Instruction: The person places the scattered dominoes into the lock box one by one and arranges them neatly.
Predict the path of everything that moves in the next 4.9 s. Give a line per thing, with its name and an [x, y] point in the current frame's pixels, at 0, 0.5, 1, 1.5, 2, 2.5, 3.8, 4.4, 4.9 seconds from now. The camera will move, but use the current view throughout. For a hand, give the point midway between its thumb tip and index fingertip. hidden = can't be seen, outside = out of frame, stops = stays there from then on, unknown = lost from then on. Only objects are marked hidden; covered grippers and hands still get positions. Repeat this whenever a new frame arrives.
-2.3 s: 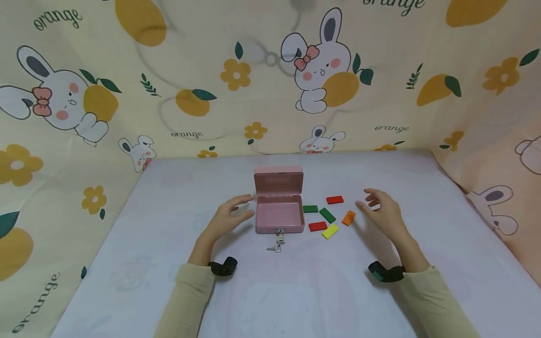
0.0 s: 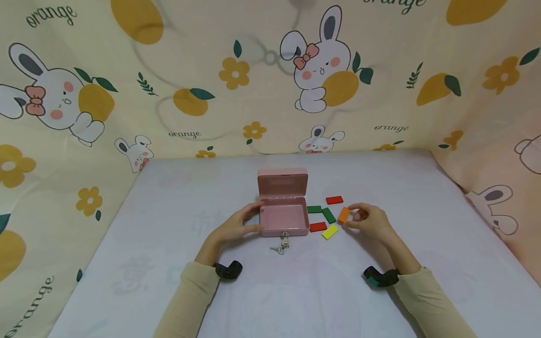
orange domino: [344, 215] [335, 212] [325, 210] [316, 211] [304, 212] [292, 212] [273, 215] [268, 217] [266, 217]
right hand: [354, 217] [345, 212] [335, 211] [326, 213] [313, 213] [301, 213] [283, 216] [276, 217] [275, 217]

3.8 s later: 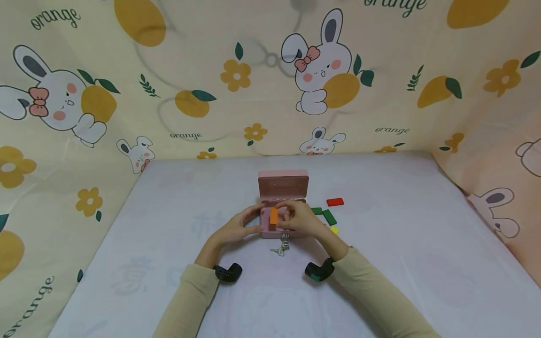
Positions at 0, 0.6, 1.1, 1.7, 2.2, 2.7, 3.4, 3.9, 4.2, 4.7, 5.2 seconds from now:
right hand: [283, 217] [277, 219] [275, 219] [274, 220] [275, 219] [277, 219] [283, 221] [291, 221] [297, 220] [307, 221] [316, 220]

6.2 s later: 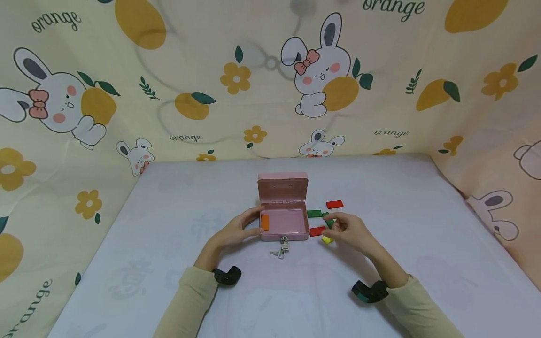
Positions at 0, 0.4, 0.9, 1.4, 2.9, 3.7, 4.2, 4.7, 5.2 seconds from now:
yellow domino: [326, 239] [326, 239] [330, 235] [330, 235] [330, 235] [326, 225] [320, 223] [309, 220] [305, 218]
right hand: [331, 227] [336, 232] [339, 235] [338, 236] [339, 237] [335, 225] [329, 223] [322, 220] [316, 218]

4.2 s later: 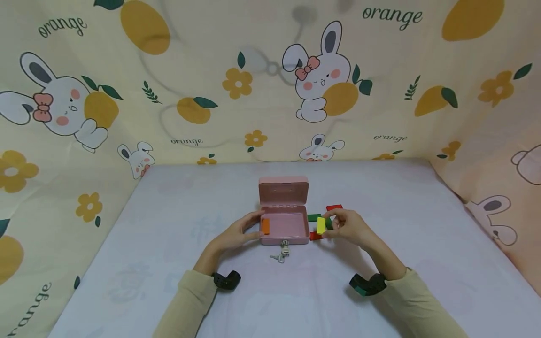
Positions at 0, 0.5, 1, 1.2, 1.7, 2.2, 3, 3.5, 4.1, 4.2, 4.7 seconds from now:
yellow domino: [321, 225] [312, 223] [307, 221] [305, 220] [298, 218] [290, 217] [281, 218] [278, 220] [272, 222] stops
right hand: [330, 227] [322, 223] [316, 221] [314, 220] [307, 220] [299, 218] [290, 219] [286, 220] [281, 223] stops

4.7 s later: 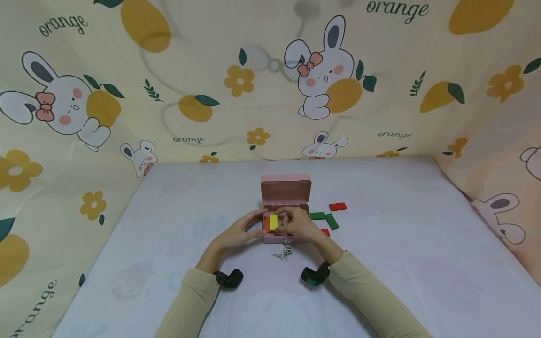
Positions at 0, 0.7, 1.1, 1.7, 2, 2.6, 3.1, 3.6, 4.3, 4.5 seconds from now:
right hand: [282, 223] [283, 224] [283, 224] [283, 225] [282, 225] [283, 225] [282, 224] [284, 222] [292, 223] [296, 223]

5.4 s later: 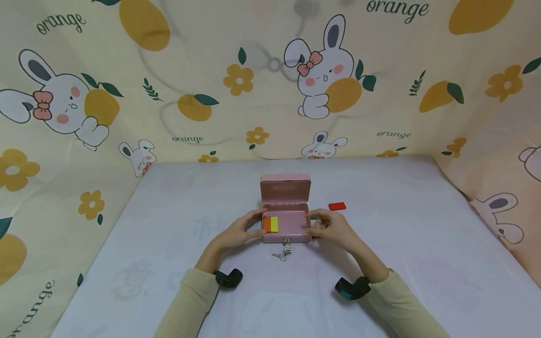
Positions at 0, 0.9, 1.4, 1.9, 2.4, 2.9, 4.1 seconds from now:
right hand: [313, 224] [326, 222] [332, 220] [335, 221] stops

